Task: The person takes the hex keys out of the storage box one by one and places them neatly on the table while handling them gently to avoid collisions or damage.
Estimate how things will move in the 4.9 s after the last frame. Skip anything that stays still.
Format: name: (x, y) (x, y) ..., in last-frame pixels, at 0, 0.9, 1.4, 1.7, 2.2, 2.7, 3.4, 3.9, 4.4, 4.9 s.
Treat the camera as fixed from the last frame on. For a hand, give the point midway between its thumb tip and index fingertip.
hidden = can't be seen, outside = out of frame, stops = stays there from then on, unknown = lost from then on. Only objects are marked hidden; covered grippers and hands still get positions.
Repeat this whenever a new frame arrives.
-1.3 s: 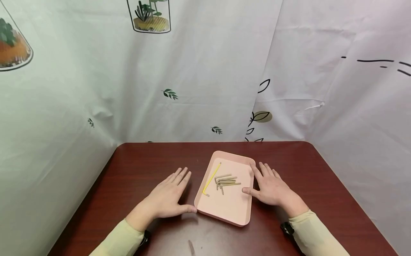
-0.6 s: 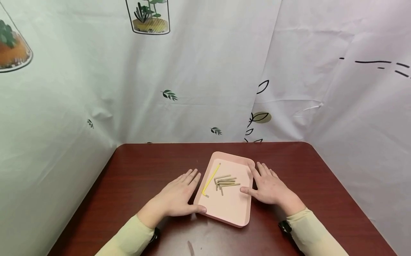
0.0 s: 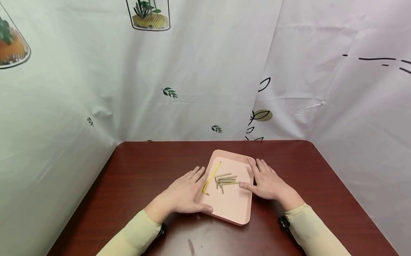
left hand: (207, 192) (210, 192) (212, 190) (213, 189) (215, 184) (215, 183) (216, 180) (215, 179) (210, 179) (210, 180)
right hand: (243, 172) (243, 167) (243, 164) (242, 164) (242, 163) (241, 162) (245, 162) stops

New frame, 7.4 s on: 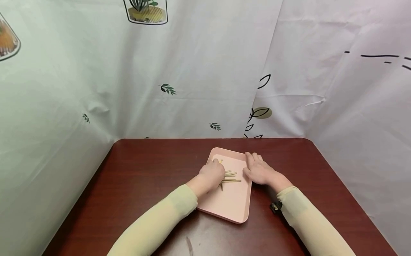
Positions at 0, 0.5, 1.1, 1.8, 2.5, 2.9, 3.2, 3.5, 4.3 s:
yellow pencil: (220, 163) hidden hidden hidden (220, 174) (219, 173) (218, 173) (214, 172) (202, 167)
left hand: (214, 176) (216, 175) (217, 175) (217, 176) (217, 177) (216, 176) (216, 175) (213, 170) (202, 163)

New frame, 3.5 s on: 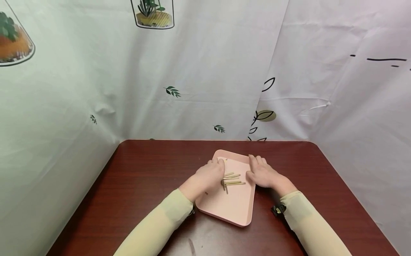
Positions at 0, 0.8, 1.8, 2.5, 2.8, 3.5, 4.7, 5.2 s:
yellow pencil: (218, 174) (205, 169) (192, 168) (189, 171) (188, 171) (186, 171) hidden hidden
left hand: (217, 171) (206, 164) (192, 165) (189, 166) stops

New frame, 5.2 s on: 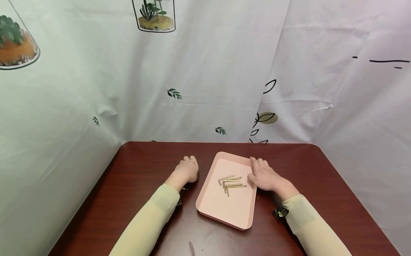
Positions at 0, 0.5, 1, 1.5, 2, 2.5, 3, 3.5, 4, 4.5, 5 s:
left hand: (190, 168) (191, 168) (191, 168) (190, 168) (193, 168) (197, 168) (204, 166) (209, 168) (214, 170) (219, 169) (221, 173)

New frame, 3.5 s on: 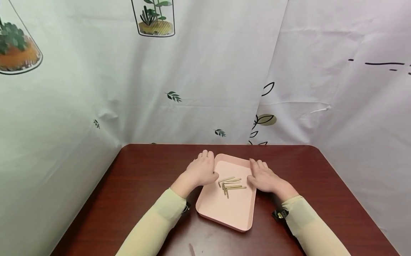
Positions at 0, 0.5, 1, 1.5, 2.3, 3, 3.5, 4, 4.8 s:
left hand: (208, 169) (214, 171) (219, 170) (221, 175) (223, 179) stops

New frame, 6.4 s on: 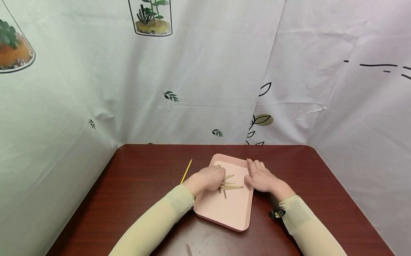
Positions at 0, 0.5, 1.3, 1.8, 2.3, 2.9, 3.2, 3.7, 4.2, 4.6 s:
brass-colored hex key: (227, 177) (227, 178) (227, 177) (227, 178) (227, 179) (228, 177) (228, 177) (226, 174) (222, 172) (216, 171)
left hand: (219, 178) (219, 179) (219, 179) (219, 180) (219, 180) (221, 178) (222, 177) (221, 175) (215, 176) (211, 172)

